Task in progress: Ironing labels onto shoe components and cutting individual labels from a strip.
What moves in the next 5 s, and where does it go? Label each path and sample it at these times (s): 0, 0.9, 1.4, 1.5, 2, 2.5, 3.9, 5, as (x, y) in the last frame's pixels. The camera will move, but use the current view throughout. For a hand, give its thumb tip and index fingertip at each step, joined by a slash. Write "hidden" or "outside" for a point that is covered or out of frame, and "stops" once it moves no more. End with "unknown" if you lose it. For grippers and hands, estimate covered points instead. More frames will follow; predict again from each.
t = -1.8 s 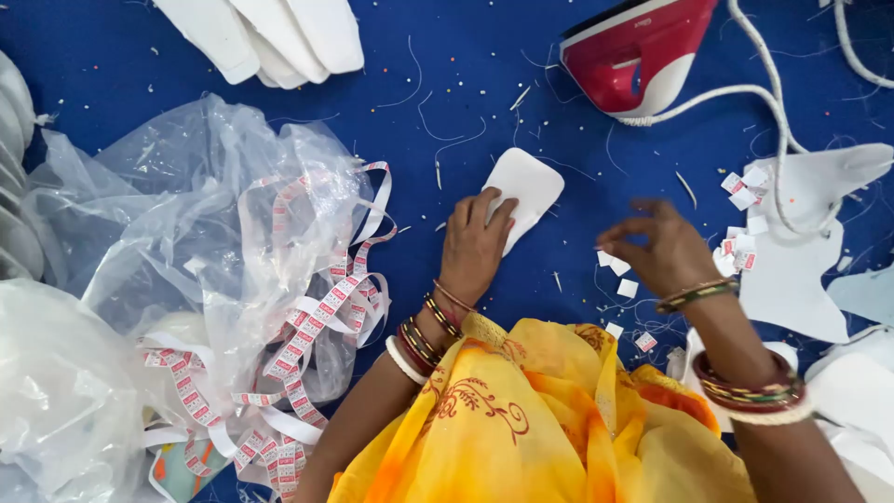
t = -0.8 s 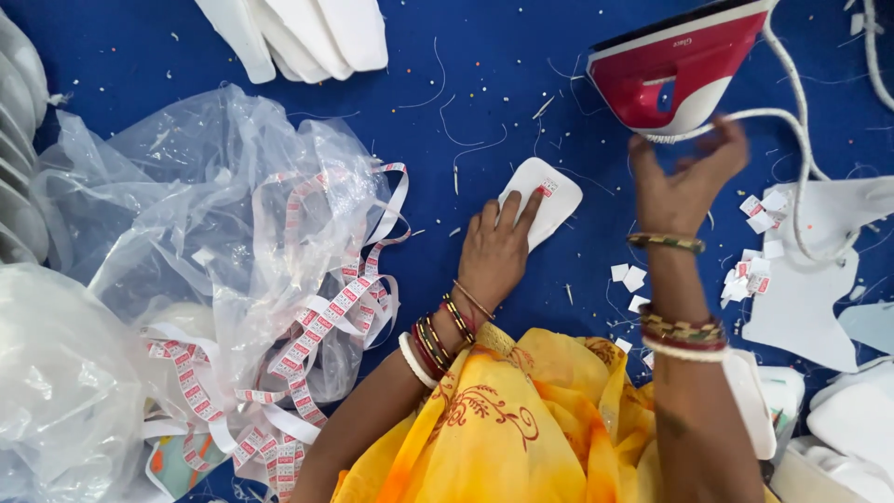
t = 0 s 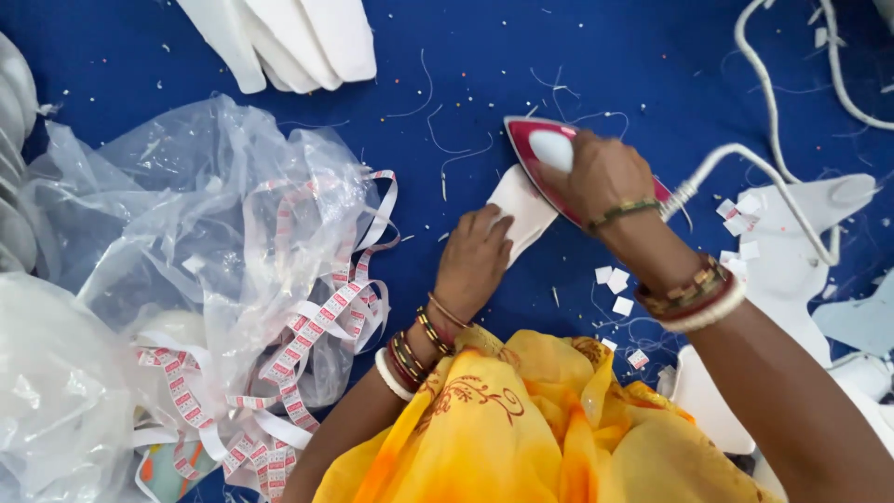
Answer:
red and white iron: (580, 170) (571, 210) (613, 29) (619, 34) (656, 75) (656, 75) (656, 75) (590, 188)
white shoe tongue: (522, 210) (516, 235) (468, 139) (438, 117) (368, 33) stops
white shoe tongue: hidden hidden hidden hidden hidden outside (519, 204) (516, 207)
small red and white label: hidden hidden (473, 108) (442, 79) outside stops
left hand: (511, 244)/(512, 218) (514, 247)/(499, 211) (451, 161)/(425, 124) (425, 136)/(394, 100) (396, 140)/(371, 97) (505, 205)/(504, 168) (513, 232)/(528, 194) (508, 239)/(526, 197)
right hand: (533, 165)/(580, 154) (523, 216)/(562, 198) (608, 80)/(637, 67) (619, 87)/(644, 71) (809, 241)/(824, 221) outside (536, 183)/(539, 176) (539, 192)/(589, 178)

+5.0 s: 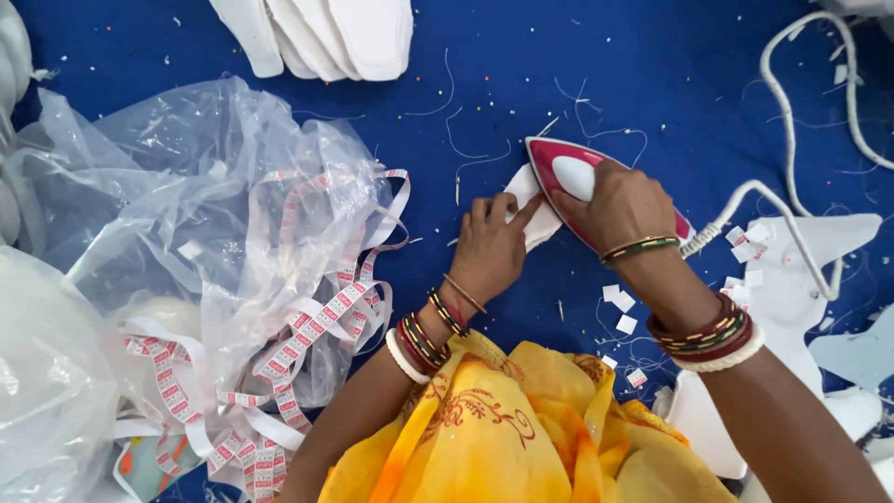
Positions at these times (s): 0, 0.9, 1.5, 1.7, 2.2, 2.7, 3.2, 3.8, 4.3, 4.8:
red and white iron: (601, 193) (561, 175) (595, 83) (645, 68) (661, 98) stops
white shoe tongue: (531, 205) (525, 221) (522, 206) (411, 86) (339, 30) stops
white shoe tongue: hidden hidden hidden hidden hidden hidden (870, 397) (561, 238) (546, 205) (536, 202)
small red and white label: hidden hidden (538, 187) (412, 46) outside stops
small red and white label: hidden hidden hidden hidden hidden hidden hidden hidden (617, 290) (568, 229)
left hand: (517, 237)/(540, 196) (515, 249)/(518, 231) (507, 223)/(498, 199) (419, 124)/(396, 101) (406, 137)/(398, 101) (498, 196)/(505, 167) (538, 256)/(551, 237) (513, 239)/(514, 211) (516, 235)/(519, 213) (518, 240)/(531, 204)
right hand: (554, 191)/(604, 182) (523, 166)/(567, 157) (578, 99)/(626, 97) (641, 100)/(670, 89) (835, 287)/(848, 283) unknown

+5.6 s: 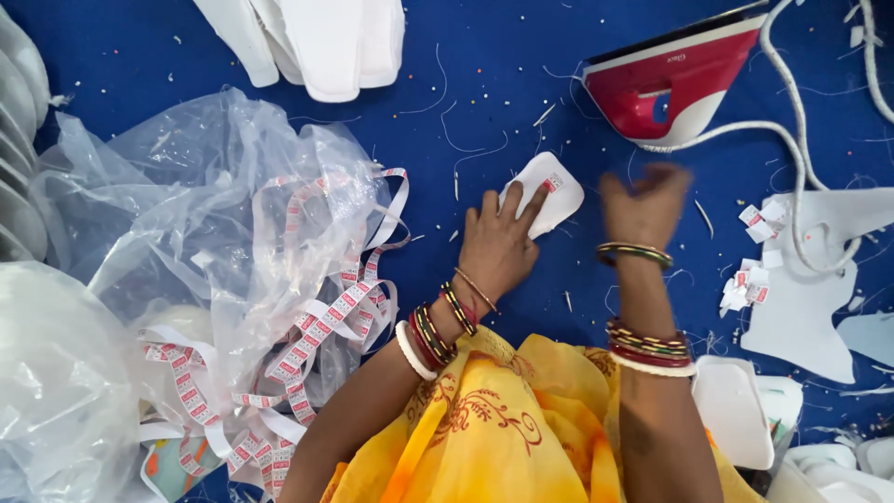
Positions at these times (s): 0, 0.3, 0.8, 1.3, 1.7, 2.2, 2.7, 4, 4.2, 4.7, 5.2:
red and white iron: (670, 81) (659, 71) (607, 174) (582, 201) (578, 198) (598, 105) (697, 99) (677, 89) stops
white shoe tongue: (542, 196) (543, 196) (544, 195) (529, 216) (523, 222) (541, 217) (321, 38) stops
white shoe tongue: hidden hidden hidden hidden hidden hidden hidden (474, 209) (508, 224) (521, 212) (529, 204)
small red and white label: (552, 183) (551, 185) hidden hidden hidden (561, 196) outside stops
small red and white label: hidden hidden hidden hidden hidden hidden hidden (667, 303) (643, 283) (585, 235) (544, 200)
left hand: (524, 241)/(543, 185) (524, 242)/(542, 186) (525, 242)/(544, 187) (526, 249)/(528, 220) (524, 245)/(524, 221) (519, 236)/(512, 208) (351, 107)/(340, 76) (469, 219)/(445, 194) (480, 233)/(450, 218) (531, 241)/(526, 208) (520, 234)/(530, 199)
right hand: (604, 176)/(644, 161) (649, 105)/(674, 81) (555, 166)/(609, 159) (537, 192)/(583, 185) (536, 190)/(579, 181) (582, 99)/(627, 92) (683, 159)/(721, 125) (643, 313)/(644, 293) (649, 299)/(650, 291) (588, 227)/(583, 214) (549, 189)/(548, 191)

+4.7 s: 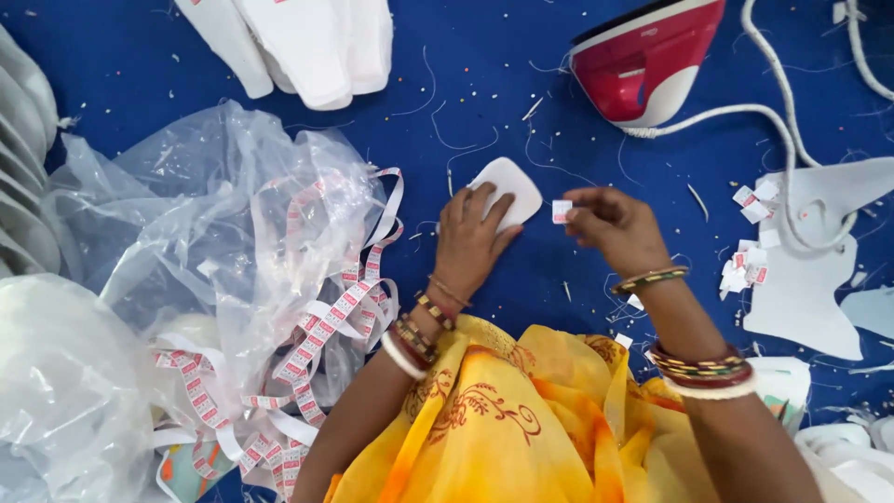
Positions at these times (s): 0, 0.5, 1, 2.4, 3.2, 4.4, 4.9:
red and white iron: (647, 66) (647, 66) (647, 66) (551, 180) (549, 189) (659, 83) (659, 83)
white shoe tongue: (503, 196) (510, 187) (505, 186) (499, 206) (502, 225) (269, 44) (269, 44)
small red and white label: (562, 212) (522, 181) (517, 176) hidden hidden (259, 4) (259, 4)
left hand: (519, 226)/(512, 194) (508, 220)/(515, 185) (503, 224)/(513, 180) (500, 238)/(498, 217) (506, 238)/(490, 211) (418, 166)/(409, 130) (451, 196)/(450, 163)
right hand: (575, 209)/(570, 198) (535, 174)/(535, 177) (538, 175)/(546, 172) (510, 183)/(554, 162) (510, 186)/(548, 169) (856, 490)/(870, 440) outside

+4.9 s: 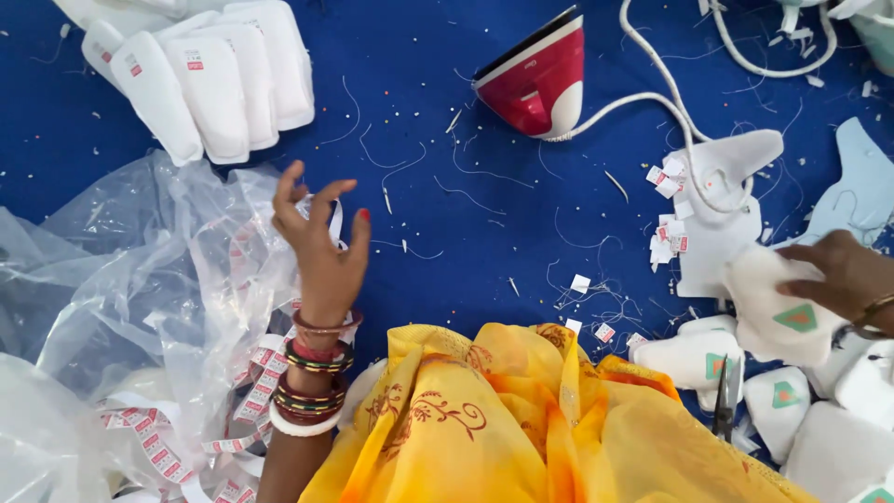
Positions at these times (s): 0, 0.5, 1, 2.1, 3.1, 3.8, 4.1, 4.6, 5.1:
red and white iron: (535, 81) (535, 81) (535, 81) (535, 81) (535, 81) (535, 81) (535, 81) (521, 70) (521, 180)
white shoe tongue with green logo: (779, 305) (651, 230) (524, 233) (458, 226) (417, 230) (411, 209) stops
white shoe tongue: hidden hidden (480, 258) (483, 241) (476, 216) (479, 209) (480, 208) (487, 205) (483, 211)
small red and white label: hidden hidden (586, 327) hidden hidden (452, 197) (434, 187) (426, 193) (448, 205)
left hand: (359, 217)/(349, 186) (488, 277)/(498, 261) (481, 271)/(482, 228) (442, 263)/(435, 252) (412, 225)/(397, 188) (462, 257)/(464, 216) (464, 255)/(474, 194) (466, 259)/(475, 193) (465, 263)/(472, 197)
right hand: (798, 293)/(800, 254) (657, 253)/(661, 220) (590, 321)/(602, 308) (532, 234)/(540, 224) (476, 221)/(481, 216) (498, 192)/(493, 185) (490, 179)/(486, 167) (523, 108)/(543, 81) (482, 189)/(524, 162)

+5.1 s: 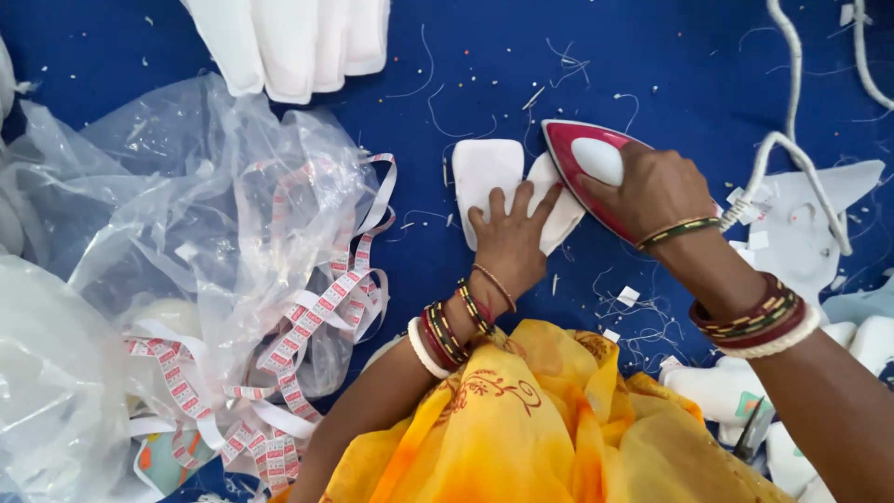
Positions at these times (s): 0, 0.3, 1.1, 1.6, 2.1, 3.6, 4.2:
red and white iron: (615, 179) (604, 160) (601, 215) (658, 58) (685, 74) stops
white shoe tongue with green logo: (487, 187) (487, 187) (487, 187) (506, 193) (514, 185) (514, 181) (514, 172)
white shoe tongue: (556, 203) (552, 208) (546, 228) (570, 229) (564, 236) stops
small red and white label: (629, 296) (629, 296) (629, 296) (629, 296) (629, 296) (541, 184) (526, 162)
left hand: (530, 253)/(556, 187) (523, 254)/(547, 208) (528, 255)/(536, 224) (524, 261)/(535, 238) (527, 254)/(539, 243) (525, 226)/(521, 202) (515, 222)/(523, 166)
right hand: (574, 181)/(621, 161) (570, 149)/(617, 135) (564, 212)/(605, 199) (646, 86)/(677, 69) (643, 267)/(646, 256) (552, 186)/(551, 182) (535, 159)/(541, 152)

